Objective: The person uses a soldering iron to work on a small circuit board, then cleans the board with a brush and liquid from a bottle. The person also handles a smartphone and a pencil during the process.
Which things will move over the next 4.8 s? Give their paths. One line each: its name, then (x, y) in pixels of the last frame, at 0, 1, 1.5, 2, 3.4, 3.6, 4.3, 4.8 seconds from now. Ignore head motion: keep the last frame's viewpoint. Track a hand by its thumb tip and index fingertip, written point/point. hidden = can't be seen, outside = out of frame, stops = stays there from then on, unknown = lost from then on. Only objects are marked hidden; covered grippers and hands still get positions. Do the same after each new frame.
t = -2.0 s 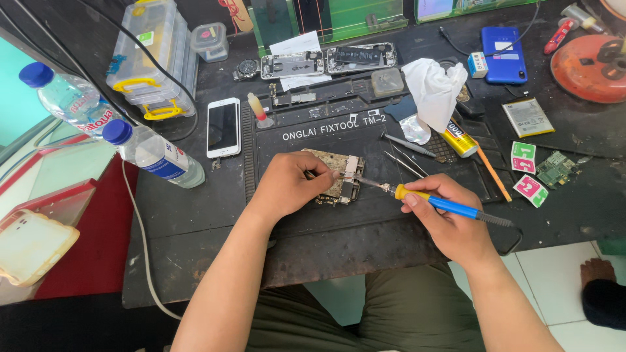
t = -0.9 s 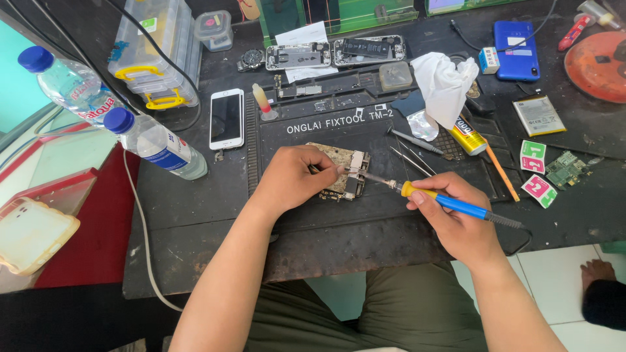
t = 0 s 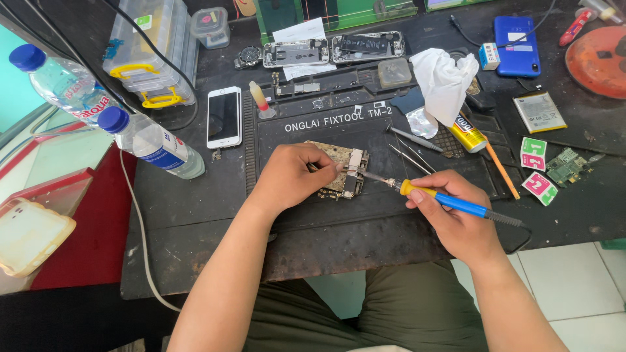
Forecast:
blue and yellow soldering iron: (435, 197) (435, 195) (435, 197) (435, 197) (435, 197) (445, 197) outside outside
metal holder with small circuit board: (338, 169) (339, 170) (340, 170) (339, 170) (339, 170) (344, 169) (342, 171) (320, 165)
left hand: (334, 167)/(337, 172) (334, 167)/(337, 171) (335, 168)/(338, 172) (335, 170)/(338, 172) (335, 167)/(338, 171) (337, 165)/(339, 170) (335, 158)/(330, 163) (312, 150)/(301, 151)
right hand: (415, 193)/(414, 186) (415, 192)/(414, 185) (415, 193)/(414, 186) (415, 192)/(413, 186) (414, 193)/(413, 186) (427, 192)/(425, 185) outside outside

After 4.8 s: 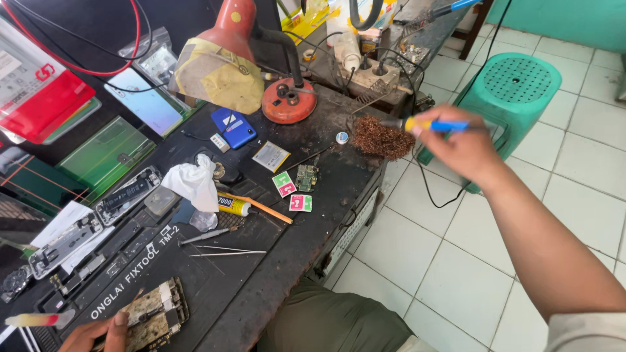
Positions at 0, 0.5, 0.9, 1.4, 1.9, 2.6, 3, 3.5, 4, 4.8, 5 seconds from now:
blue and yellow soldering iron: (430, 125) (440, 83) (443, 63) (394, 85) (376, 99) stops
small desoldering wick spool: hidden hidden hidden hidden hidden hidden hidden (22, 337) (102, 242) (152, 154) (149, 157)
left hand: (126, 315)/(123, 321) (123, 319)/(121, 325) (122, 319)/(121, 326) (124, 316)/(123, 326) (109, 327)/(114, 330) outside outside (32, 339)/(12, 309) (108, 247)/(101, 228) (146, 168)/(150, 146) (154, 157)/(164, 147)
right hand: (418, 129)/(420, 122) (425, 83)/(428, 90) (431, 57)/(431, 67) (394, 66)/(390, 78) (358, 203)/(349, 197) (264, 282)/(269, 282) (264, 283)/(267, 281) (264, 283)/(266, 281) (263, 285)/(266, 283) (258, 287)/(262, 284) (258, 286)/(260, 283)

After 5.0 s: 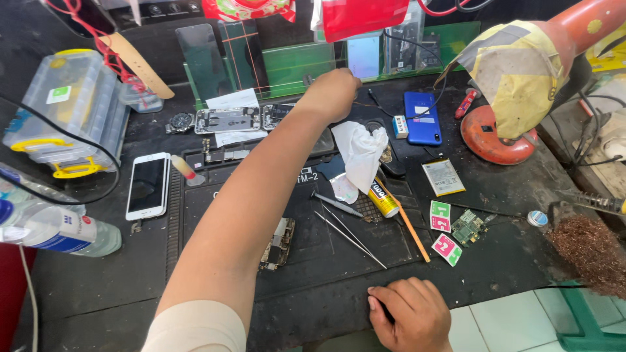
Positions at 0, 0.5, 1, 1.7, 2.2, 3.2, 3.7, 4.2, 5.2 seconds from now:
metal holder with small circuit board: (277, 243) (277, 243) (277, 243) (258, 240) (262, 242) (268, 242) (275, 236) stops
orange toothbrush: (411, 229) (411, 229) (411, 229) (411, 229) (411, 229) (411, 229) (410, 222) (429, 222) (378, 231)
small clear bottle with white and blue label: (61, 231) (61, 231) (61, 231) (61, 231) (61, 231) (61, 231) (61, 231) (61, 231) (47, 225)
left hand: (341, 96)/(353, 93) (334, 100)/(347, 88) (231, 204)/(232, 201) (245, 240)/(251, 230) (250, 243)/(253, 236) (253, 236)/(258, 230) (249, 217)/(256, 210) (176, 197)/(181, 181) (78, 204)/outside
right hand: (372, 297)/(370, 292) (374, 296)/(373, 291) (374, 294)/(371, 292) (333, 204)/(334, 192) (338, 176)/(340, 177) (385, 133)/(388, 132) (411, 236)/(422, 230) (442, 250)/(446, 244) (402, 253)/(396, 252)

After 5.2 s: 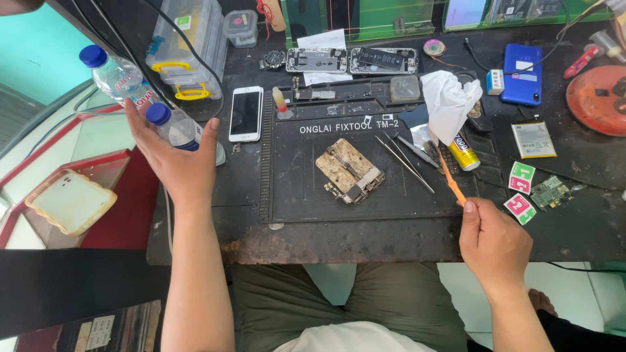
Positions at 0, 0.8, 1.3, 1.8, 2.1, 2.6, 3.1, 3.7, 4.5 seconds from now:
orange toothbrush: (452, 183) (368, 231) (321, 241) (329, 224) (323, 248) (346, 240) (476, 181) (459, 183) (386, 217)
small clear bottle with white and blue label: (184, 135) (334, 278) (331, 272) (332, 257) (336, 269) (336, 270) (245, 242) (251, 226) (300, 227)
blue bottle cap: (158, 113) (345, 263) (350, 256) (348, 237) (355, 248) (372, 229) (474, 193) (460, 192) (456, 190)
left hand: (213, 120)/(126, 103) (348, 280)/(334, 244) (344, 265)/(324, 261) (349, 252)/(332, 238) (359, 278)/(341, 253) (363, 287)/(349, 249) (268, 243)/(239, 220) (265, 229)/(245, 205) (319, 237)/(302, 206)
right hand: (474, 206)/(466, 205) (379, 257)/(389, 245) (334, 250)/(370, 256) (336, 236)/(372, 242) (343, 258)/(365, 243) (383, 238)/(369, 221) (468, 201)/(480, 184) (456, 200)/(463, 181) (427, 221)/(410, 210)

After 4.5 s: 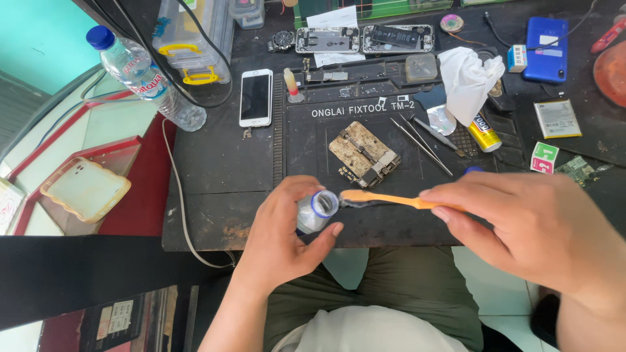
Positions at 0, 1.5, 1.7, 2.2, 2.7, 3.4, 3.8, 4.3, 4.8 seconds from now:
orange toothbrush: (406, 201) (382, 119) (454, 104) (412, 187) (417, 193) (423, 193) (420, 189) (410, 187) (476, 166)
small clear bottle with white and blue label: (313, 213) (304, 149) (262, 142) (217, 136) stops
left hand: (335, 223)/(318, 191) (325, 161)/(305, 128) (286, 151)/(253, 124) (240, 137)/(184, 124) (250, 147)/(197, 129) (254, 147)/(193, 129) (255, 147)/(193, 129) (258, 147)/(194, 129) (242, 144)/(196, 127)
right hand: (449, 206)/(430, 195) (402, 113)/(399, 117) (477, 107)/(468, 102) (433, 206)/(423, 197) (437, 210)/(428, 205) (439, 211)/(430, 206) (438, 207)/(430, 201) (433, 206)/(421, 198) (469, 179)/(488, 174)

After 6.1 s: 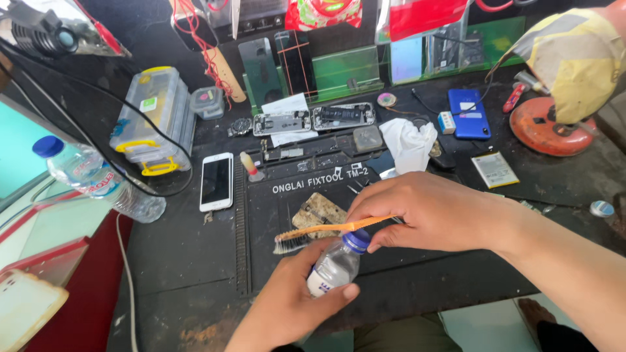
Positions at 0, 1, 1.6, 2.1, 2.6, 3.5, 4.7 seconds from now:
metal holder with small circuit board: (319, 217) (319, 217) (319, 217) (319, 217) (319, 217) (330, 232) (325, 239)
orange toothbrush: (342, 227) (329, 256) (400, 197) (423, 211) (419, 212) (413, 203) (414, 208)
small clear bottle with white and blue label: (334, 270) (348, 274) (194, 221) (156, 201) (161, 190) (163, 195) (163, 195)
blue bottle cap: (356, 239) (368, 238) (166, 209) (124, 181) (132, 166) stops
left hand: (356, 288)/(351, 245) (366, 281)/(367, 253) (216, 231)/(171, 212) (172, 198)/(119, 194) (182, 188)/(118, 191) (306, 221)/(314, 217) (321, 235)/(319, 232)
right hand: (369, 252)/(351, 235) (353, 246)/(370, 229) (421, 213)/(412, 208) (438, 224)/(428, 216) (433, 224)/(425, 214) (431, 221)/(423, 204) (422, 223)/(422, 210)

